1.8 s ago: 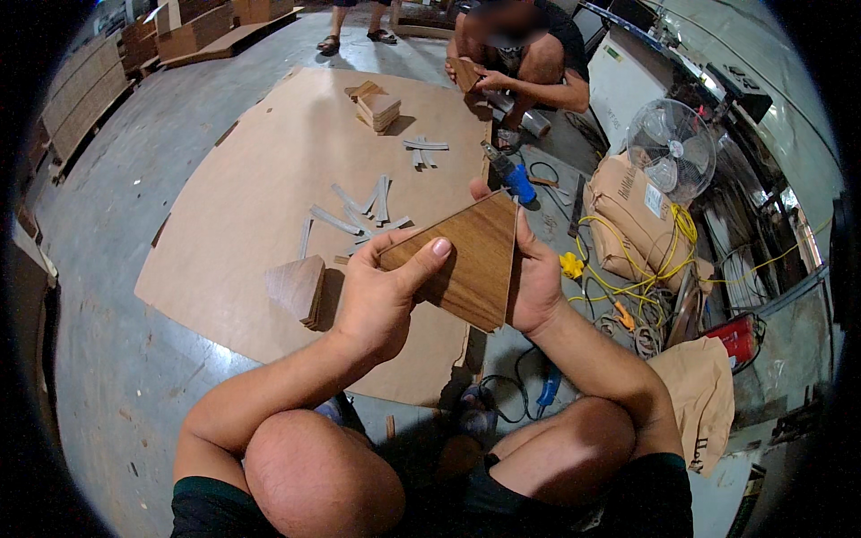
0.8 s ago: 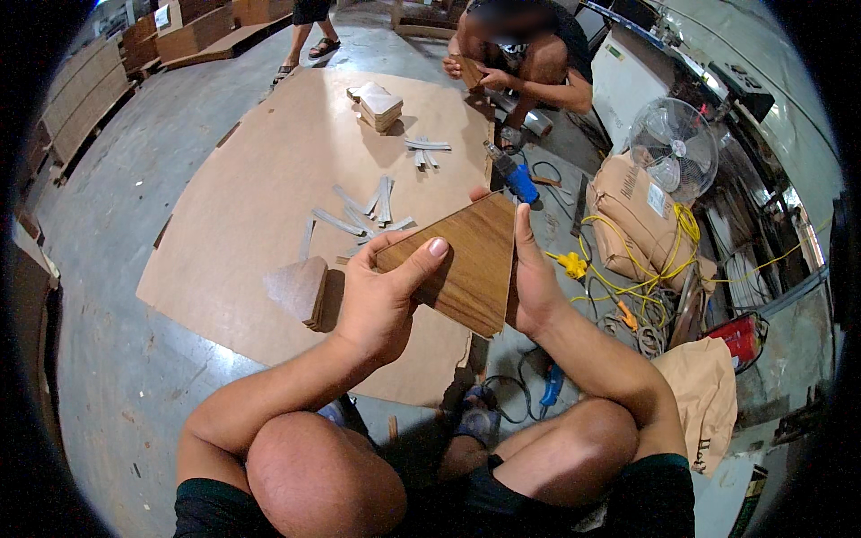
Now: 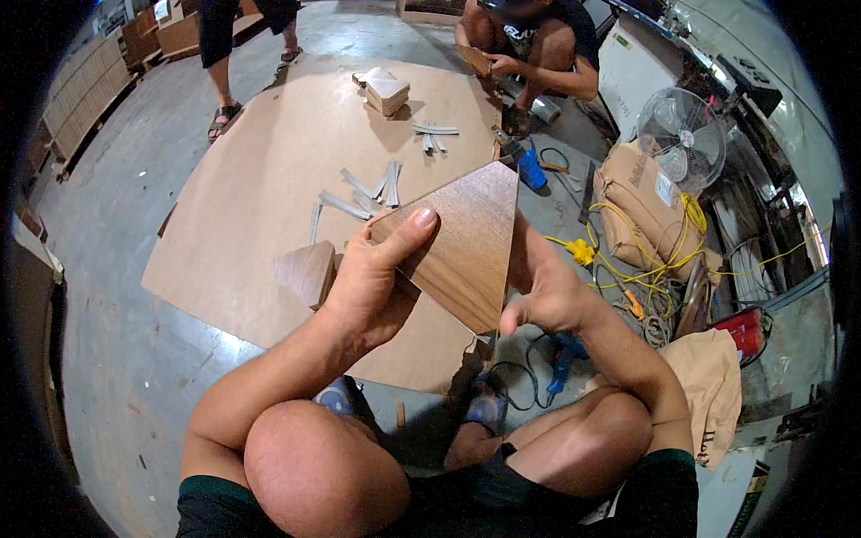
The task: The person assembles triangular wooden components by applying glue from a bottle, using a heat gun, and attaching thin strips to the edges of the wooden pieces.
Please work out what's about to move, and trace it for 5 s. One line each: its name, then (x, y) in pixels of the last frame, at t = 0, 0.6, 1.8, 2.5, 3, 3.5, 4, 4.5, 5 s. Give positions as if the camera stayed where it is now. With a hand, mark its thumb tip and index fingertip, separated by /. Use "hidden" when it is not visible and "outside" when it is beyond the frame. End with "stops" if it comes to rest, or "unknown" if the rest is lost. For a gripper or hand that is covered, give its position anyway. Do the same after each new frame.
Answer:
triangular wood-grain piece: (460, 243) (477, 278) (456, 255) (426, 294) (426, 293) (434, 292) (430, 297) (421, 312) (420, 312)
left hand: (432, 212)/(438, 206) (455, 238)/(462, 231) (432, 247)/(428, 241) (438, 271)/(425, 244) (443, 279)/(427, 243) (452, 278)/(433, 241) (449, 283)/(432, 248) (437, 299)/(424, 262) (437, 301)/(424, 256)
right hand: (504, 340)/(483, 195) (555, 235)/(501, 199) (518, 276)/(533, 182) (500, 328)/(490, 263) (504, 328)/(496, 271) (484, 341)/(497, 270) (496, 338)/(489, 275) (505, 343)/(480, 294) (507, 342)/(479, 297)

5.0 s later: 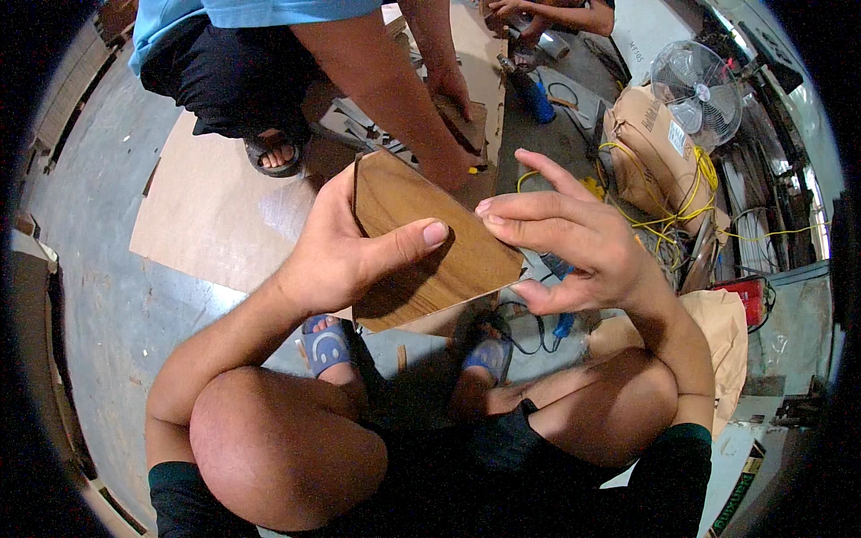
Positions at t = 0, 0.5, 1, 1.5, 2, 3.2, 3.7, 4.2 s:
triangular wood-grain piece: (424, 246) (417, 252) (414, 247) (437, 202) (434, 195) (352, 133) (374, 123) (404, 119)
left hand: (445, 233)/(428, 180) (437, 236)/(425, 192) (438, 233)/(425, 188) (458, 167)/(442, 139) (445, 148)/(430, 131) (305, 121)/(338, 116) (341, 116)/(344, 101) (404, 124)/(400, 95)
right hand: (525, 283)/(496, 228) (513, 294)/(485, 226) (507, 297)/(482, 218) (469, 269)/(484, 140) (460, 277)/(484, 127) (514, 294)/outside (486, 165)/(558, 54) (392, 204)/(397, 132)

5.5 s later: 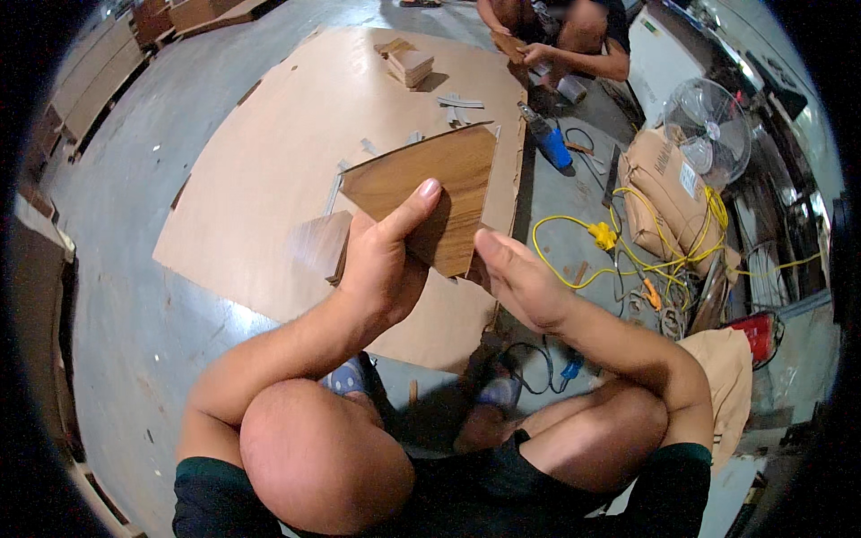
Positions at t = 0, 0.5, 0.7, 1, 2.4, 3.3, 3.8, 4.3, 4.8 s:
triangular wood-grain piece: (433, 192) (422, 194) (413, 191) (420, 188) (462, 198) (467, 200) (443, 183) (420, 176) (414, 168)
left hand: (430, 184)/(431, 168) (418, 173)/(430, 167) (408, 173)/(430, 173) (410, 173)/(430, 170) (476, 198)/(464, 167) (483, 197)/(467, 161) (456, 176)/(453, 155) (412, 159)/(422, 152) (414, 164)/(424, 153)
right hand: (478, 231)/(435, 228) (469, 256)/(437, 233) (458, 258)/(435, 220) (458, 264)/(443, 212) (560, 137)/(481, 126) (555, 137)/(485, 129) (517, 175)/(452, 167) (482, 217)/(436, 200) (471, 219)/(448, 202)

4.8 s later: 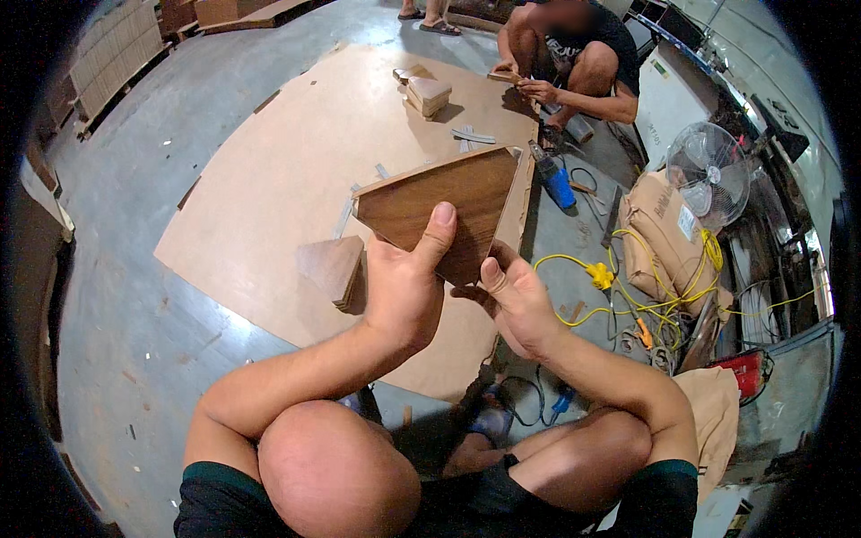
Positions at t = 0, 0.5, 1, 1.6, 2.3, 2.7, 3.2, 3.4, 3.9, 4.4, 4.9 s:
triangular wood-grain piece: (445, 208) (493, 279) (513, 322) (519, 352) (499, 366) (442, 292) (453, 366) (474, 283) (481, 242) stops
left hand: (446, 204)/(452, 192) (473, 289)/(480, 257) (481, 325)/(504, 321) (475, 358)/(502, 350) (480, 360)/(503, 354) (440, 292)/(435, 285) (404, 291)/(367, 272) (404, 295)/(371, 273) (411, 299)/(385, 276) (424, 305)/(406, 282) (433, 322)/(418, 301)
right hand: (490, 259)/(466, 240) (512, 271)/(513, 239) (535, 276)/(550, 225) (563, 246)/(501, 249) (535, 265)/(492, 285) (505, 271)/(469, 283) (466, 355)/(460, 349) (480, 304)/(476, 303) (439, 360)/(436, 358) (417, 374)/(409, 366) (410, 392)/(402, 376)

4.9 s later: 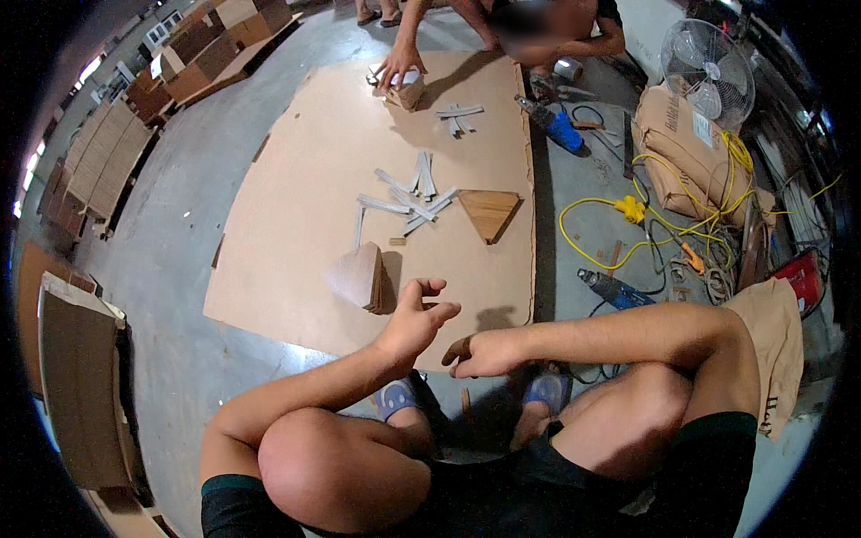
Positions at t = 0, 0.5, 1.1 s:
left hand: (458, 303)/(443, 286) (444, 276)/(440, 272) (376, 216)/(378, 199)
right hand: (454, 375)/(449, 361) (499, 287)/(493, 273) (483, 234)/(471, 209)

